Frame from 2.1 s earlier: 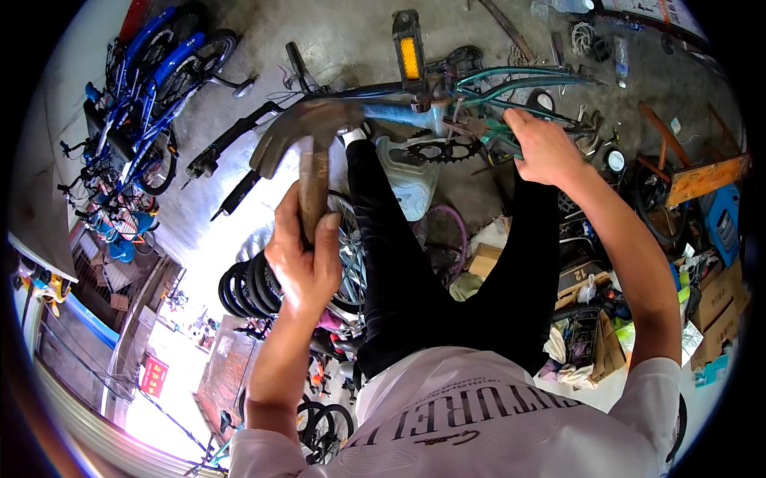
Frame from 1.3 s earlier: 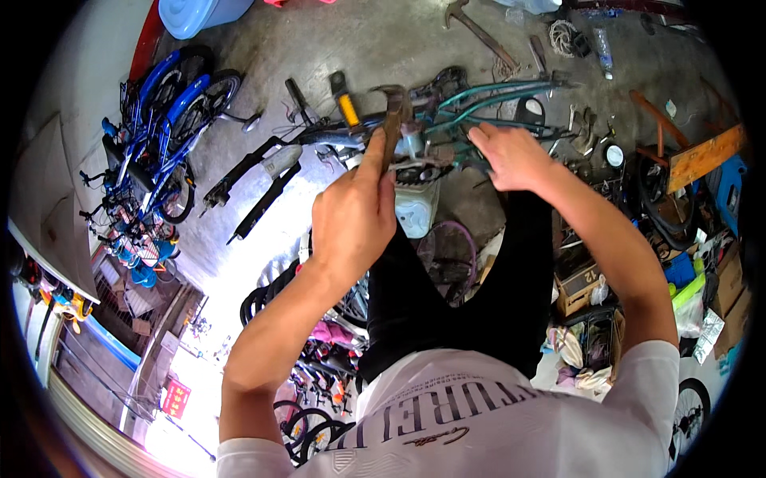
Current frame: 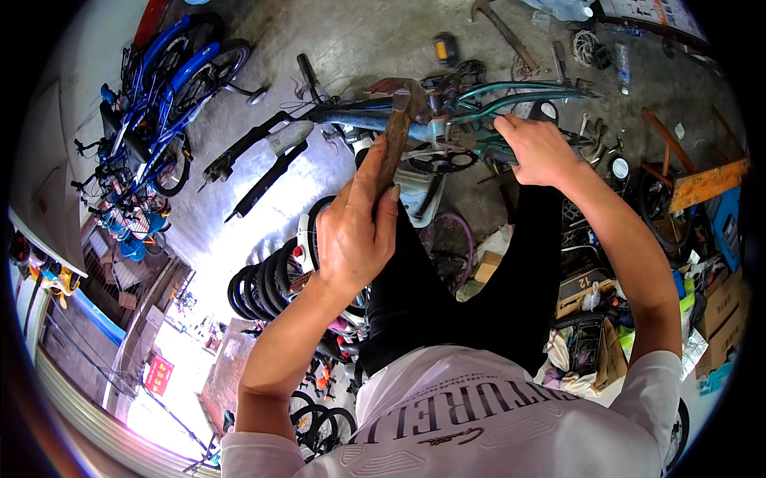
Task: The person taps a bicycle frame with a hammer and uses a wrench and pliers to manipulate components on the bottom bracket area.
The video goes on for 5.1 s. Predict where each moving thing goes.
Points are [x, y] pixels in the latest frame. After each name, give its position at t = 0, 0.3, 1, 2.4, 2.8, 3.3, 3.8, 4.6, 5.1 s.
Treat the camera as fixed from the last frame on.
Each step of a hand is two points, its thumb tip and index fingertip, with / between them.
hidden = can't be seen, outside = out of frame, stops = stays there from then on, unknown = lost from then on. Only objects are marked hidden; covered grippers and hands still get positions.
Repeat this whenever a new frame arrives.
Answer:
claw hammer with wooden handle: [396, 134] [394, 146] [460, 190] [452, 156] [452, 149] [456, 148] [463, 152] stops
green-handled pliers: [488, 143] [499, 149] [594, 135] [603, 85] [607, 125] [547, 181] [520, 134] [501, 143] [501, 143]
L-shaped hex wrench: hidden hidden [601, 94] [606, 35] [622, 88] [536, 153] [500, 107] [494, 146] [494, 146]
left hand: [389, 189]/[377, 138] [385, 201]/[365, 153] [465, 203]/[455, 201] [454, 159]/[448, 156] [453, 154]/[447, 151] [461, 147]/[457, 149] [470, 158]/[472, 154] [445, 162]/[444, 155] [351, 153]/[331, 156]
right hand: [520, 163]/[506, 129] [525, 173]/[519, 137] [569, 146]/[579, 127] [579, 110]/[572, 86] [594, 150]/[579, 111] [539, 198]/[534, 183] [513, 139]/[515, 140] [493, 165]/[487, 155] [486, 119]/[504, 105]

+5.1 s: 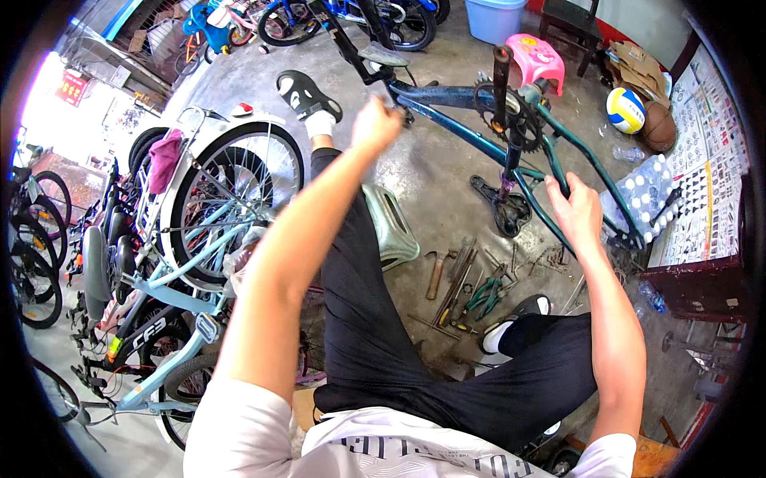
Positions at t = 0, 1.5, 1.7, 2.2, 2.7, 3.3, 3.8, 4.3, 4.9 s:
teal bicycle frame: [512, 143] [506, 106] [502, 102] [508, 109] [512, 113] [541, 128] stops
black crank arm with chainring: [503, 114] [525, 101] [525, 102] [533, 105] [534, 106] [535, 97] stops
left hand: [397, 112]/[381, 100] [485, 115]/[491, 82] [484, 121]/[490, 84] [484, 117]/[490, 80] [484, 114]/[490, 80] [461, 311]/[455, 303] [446, 303]/[445, 295] [444, 295]/[442, 295] [453, 326]/[443, 317]
right hand: [550, 177]/[567, 192] [564, 76]/[558, 62] [578, 90]/[572, 74] [597, 89]/[587, 79] [578, 70]/[572, 67] [626, 327]/[636, 321] [457, 452]/[463, 453] [453, 444]/[457, 446] [454, 441]/[466, 447]

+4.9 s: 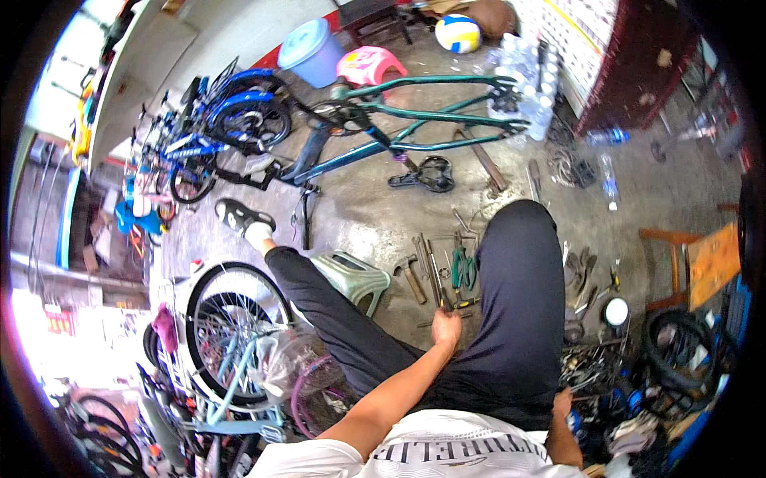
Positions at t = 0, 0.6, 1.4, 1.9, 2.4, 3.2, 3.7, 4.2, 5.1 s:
metal crank puller tool: hidden hidden hidden hidden hidden [556, 378] [600, 362] [639, 286] [706, 196]
left hand: [455, 311]/[445, 310] [450, 311]/[441, 307] [418, 301]/[425, 302] [421, 302]/[427, 302] unknown
right hand: [552, 394]/[567, 390] [570, 378]/[575, 378] [538, 394]/[548, 390] [542, 390]/[552, 387] [556, 384]/[562, 380] [550, 376]/[556, 377] [595, 365]/[601, 354] [654, 297]/[660, 272] [720, 189]/[704, 157]

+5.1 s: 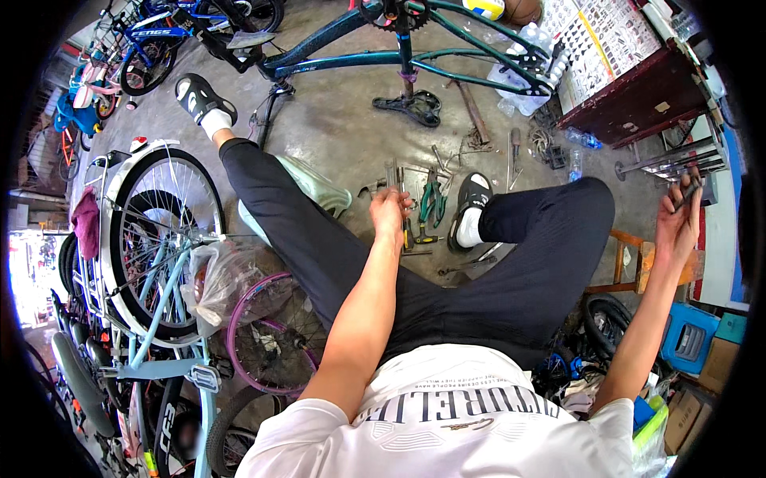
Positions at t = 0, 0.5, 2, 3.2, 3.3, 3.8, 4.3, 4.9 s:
metal crank puller tool: [687, 195] [436, 55] [352, 71] [366, 71] stops
left hand: [394, 191]/[399, 190] [409, 115]/[408, 108] [338, 71]/[344, 76] [348, 80]/[359, 80] [351, 82]/[361, 82] [351, 83]/[361, 83] [363, 82]/[364, 86] [363, 94]/[356, 99]
right hand: [698, 195]/[691, 171] [433, 31]/[428, 32] [353, 47]/[348, 46] [367, 56]/[363, 52] [368, 57]/[363, 51] [368, 60]/[361, 53] [361, 57]/[356, 58] [364, 62]/[352, 44]

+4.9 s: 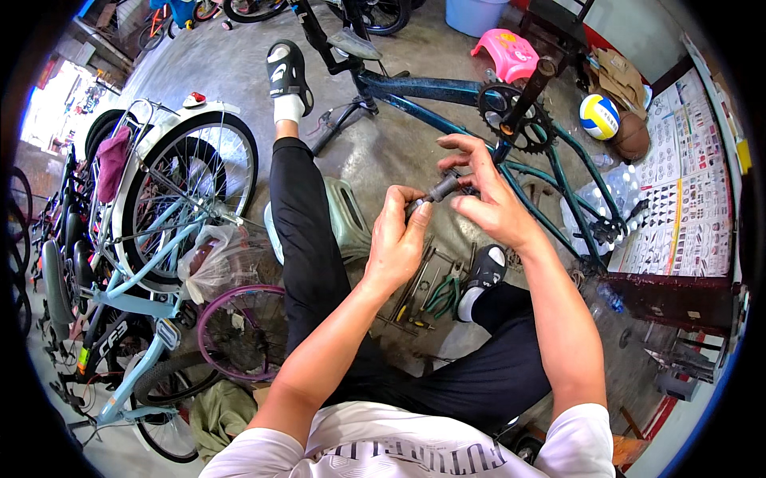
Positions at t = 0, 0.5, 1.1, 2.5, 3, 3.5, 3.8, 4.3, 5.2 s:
metal crank puller tool: [438, 191] [435, 199] [441, 194] [453, 166] [468, 161] [482, 158] [482, 151] [497, 135] [496, 133]
left hand: [426, 205]/[418, 202] [427, 209]/[419, 203] [430, 208]/[424, 206] [459, 167]/[460, 150] [457, 181]/[457, 170] [488, 163]/[473, 169] [491, 154]/[480, 157] [494, 145]/[484, 152] [495, 132]/[498, 154]
right hand: [444, 183]/[444, 145] [446, 191]/[447, 148] [450, 185]/[450, 159] [454, 171]/[468, 155] [466, 162]/[472, 159] [496, 141]/[494, 149] [497, 135]/[495, 144] [573, 105]/[565, 86] [537, 79]/[534, 65]

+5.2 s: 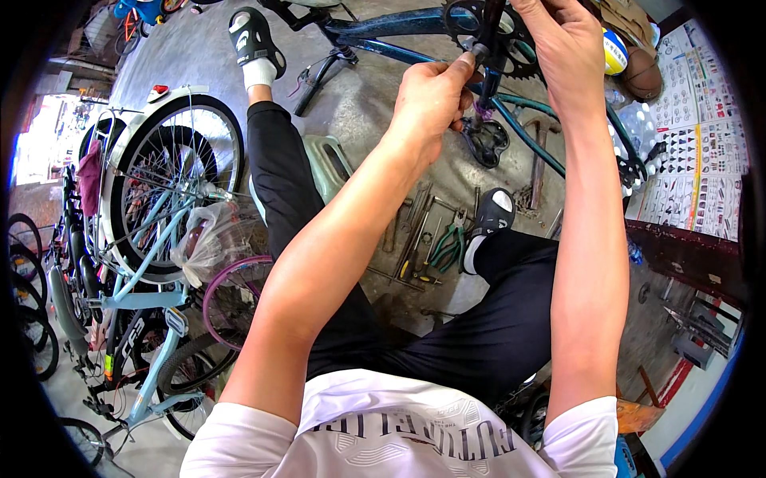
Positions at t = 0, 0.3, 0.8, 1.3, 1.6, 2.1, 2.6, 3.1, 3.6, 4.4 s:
metal crank puller tool: [474, 57] [476, 58] [476, 57] [473, 62] [470, 64] [473, 63] [472, 64] [465, 81] [474, 62] [476, 60]
left hand: [471, 56]/[480, 83] [476, 59]/[479, 82] [479, 66]/[469, 80] [475, 77]/[450, 72] [474, 78]/[456, 76] [472, 61]/[478, 81] [467, 60]/[479, 81] [459, 58]/[481, 82] [470, 57]/[481, 81] [481, 66]/[469, 76]
right hand: outside outside outside outside outside [496, 0]/outside outside stops

